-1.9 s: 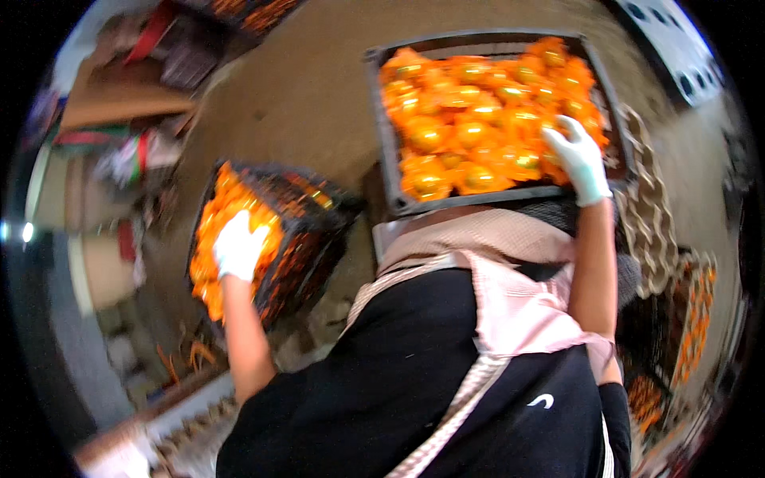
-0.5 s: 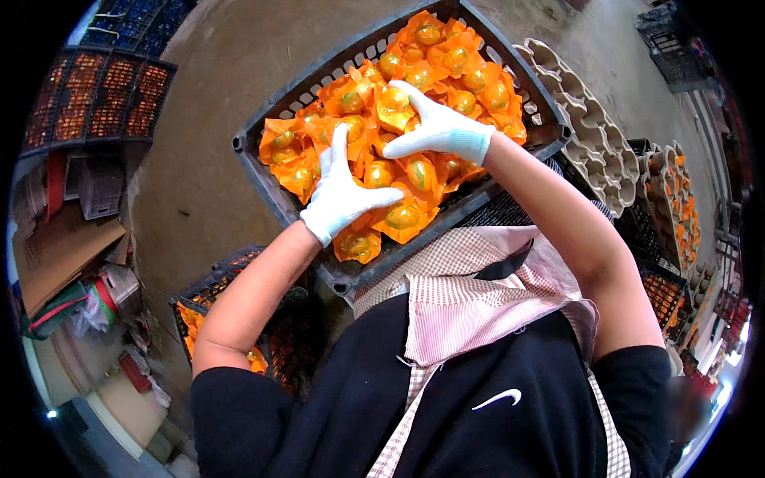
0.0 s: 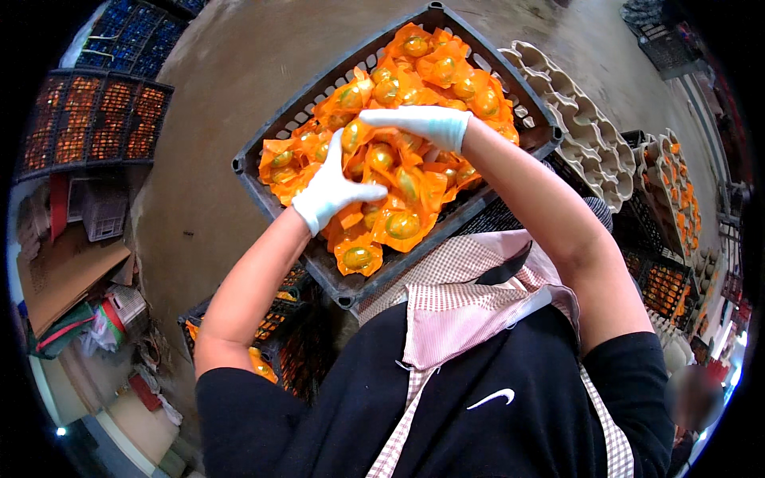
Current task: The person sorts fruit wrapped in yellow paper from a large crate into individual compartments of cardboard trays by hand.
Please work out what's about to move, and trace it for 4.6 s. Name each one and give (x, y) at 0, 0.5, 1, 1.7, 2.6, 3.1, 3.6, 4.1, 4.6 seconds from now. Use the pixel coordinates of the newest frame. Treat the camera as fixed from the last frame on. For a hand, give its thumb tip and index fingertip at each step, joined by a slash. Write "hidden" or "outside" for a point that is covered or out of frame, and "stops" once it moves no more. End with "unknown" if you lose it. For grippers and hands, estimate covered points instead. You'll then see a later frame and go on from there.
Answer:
bunch of yellow-wrapped fruit: (385, 158) (376, 166) hidden hidden (601, 113) (597, 156) stops
left hand: (386, 192)/(351, 129) (382, 192)/(364, 142) (473, 156)/(479, 108) (516, 149)/(527, 85) (604, 132)/(616, 100) (597, 156)/(610, 136) (601, 152)/(615, 148) (609, 148)/(614, 136) (613, 143)/(607, 137)
right hand: (361, 117)/(377, 118) (358, 147)/(356, 130) (326, 97)/(333, 68) (466, 16)/outside (612, 110)/(615, 98) (606, 156)/(617, 150) (613, 149)/(615, 150) (635, 156)/(630, 156) (597, 195)/(604, 194)

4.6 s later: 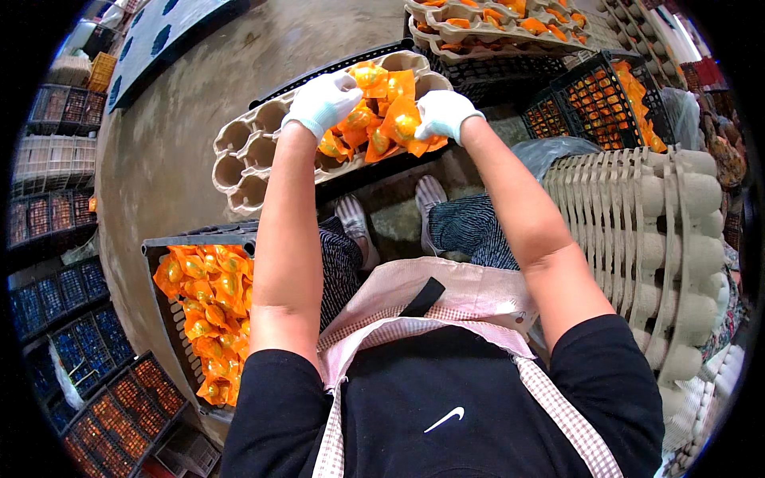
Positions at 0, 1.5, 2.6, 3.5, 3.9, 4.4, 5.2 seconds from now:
yellow-wrapped fruit: hidden (351, 47) (385, 36) (401, 19) (356, 22) (331, 53) (208, 198)
left hand: (356, 92)/(353, 88) (324, 32)/(354, 38) (368, 45)/(363, 24) (314, 46)/(290, 14) (361, 41)/(350, 10) (289, 37)/(326, 28) (176, 177)/(179, 161)
right hand: (419, 138)/(428, 121) (368, 51)/(370, 38) (393, 46)/(390, 14) (401, 27)/(397, 8) (383, 18)/(353, 18) (356, 51)/(354, 47) (389, 23)/(375, 17)

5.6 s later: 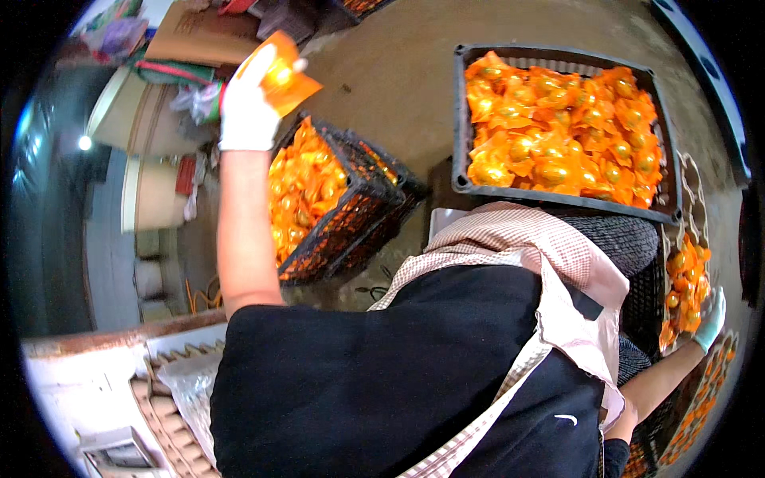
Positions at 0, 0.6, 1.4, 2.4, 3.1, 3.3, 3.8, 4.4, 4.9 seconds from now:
yellow-wrapped fruit: hidden hidden hidden hidden (729, 304) (721, 306) (700, 318) stops
yellow-wrapped fruit: hidden hidden (702, 296) (702, 296) (702, 296) (702, 296) (702, 296) (715, 276) (713, 256)
yellow-wrapped fruit: hidden hidden (693, 321) (693, 321) (693, 321) (693, 321) (693, 321) (691, 315) (696, 338)
left hand: (277, 52)/(289, 45) (312, 137)/(286, 131) (696, 251)/(706, 264) (681, 245)/(689, 252) (730, 315)/(727, 312) (730, 302)/(724, 314) (705, 258)/(705, 252) (713, 286)/(718, 282) (711, 262)/(718, 253)
right hand: (722, 295)/(720, 289) (710, 312)/(712, 304) (668, 294)/(673, 292) (694, 318)/(692, 318) (727, 328)/(723, 325) (725, 330)/(722, 323) (704, 329)/(703, 329) (688, 312)/(687, 320) (689, 342)/(692, 346)

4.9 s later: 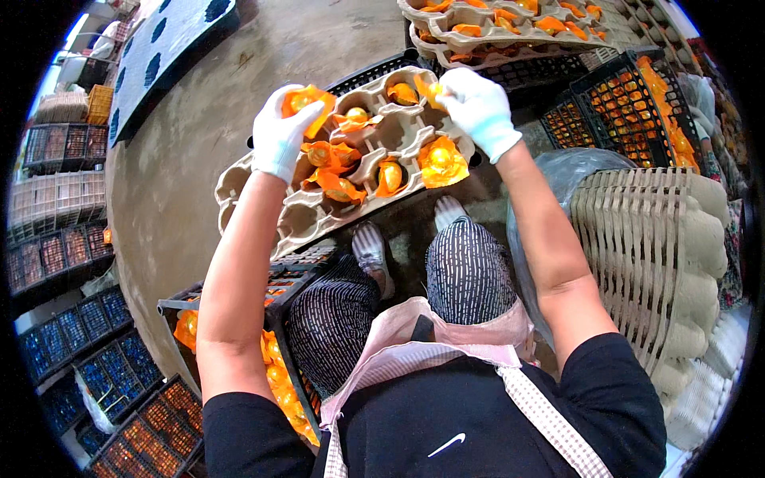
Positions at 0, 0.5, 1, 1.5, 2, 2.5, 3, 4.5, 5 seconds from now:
yellow-wrapped fruit: (307, 105) (315, 135) hidden hidden hidden hidden hidden hidden hidden
yellow-wrapped fruit: (432, 92) (437, 107) (441, 120) stops
yellow-wrapped fruit: hidden hidden hidden hidden (336, 133) (351, 137) (302, 138) (399, 113) (395, 128)
yellow-wrapped fruit: hidden hidden (327, 157) (326, 158) (282, 176) (253, 186) hidden (283, 176) (278, 168)
left hand: (316, 107)/(301, 93) (317, 140)/(316, 123) (327, 133)/(325, 130) (316, 175)/(322, 149) (287, 176)/(293, 159) (255, 166)/(265, 157) (313, 150)/(300, 100) (294, 134)/(295, 125) (263, 156)/(258, 149)
right hand: (443, 95)/(446, 86) (395, 111)/(392, 103) (367, 107)/(369, 107) (348, 137)/(353, 127) (351, 118)/(358, 119) (360, 114)/(366, 115) (322, 93)/(325, 104) (394, 93)/(408, 91) (393, 127)/(396, 126)

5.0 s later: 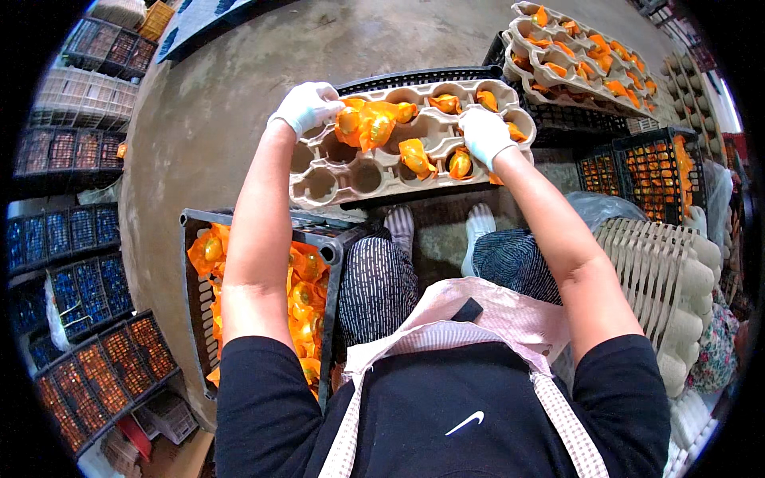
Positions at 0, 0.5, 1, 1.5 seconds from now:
yellow-wrapped fruit: (354, 124) (369, 127) (394, 141) (318, 124)
left hand: (345, 107)/(338, 100) (359, 128)/(361, 102) (332, 107)/(330, 103) (313, 113)/(313, 111)
right hand: (467, 125)/(467, 126) (378, 140)/(378, 114) (373, 126)/(381, 112) (334, 120)/(341, 116)

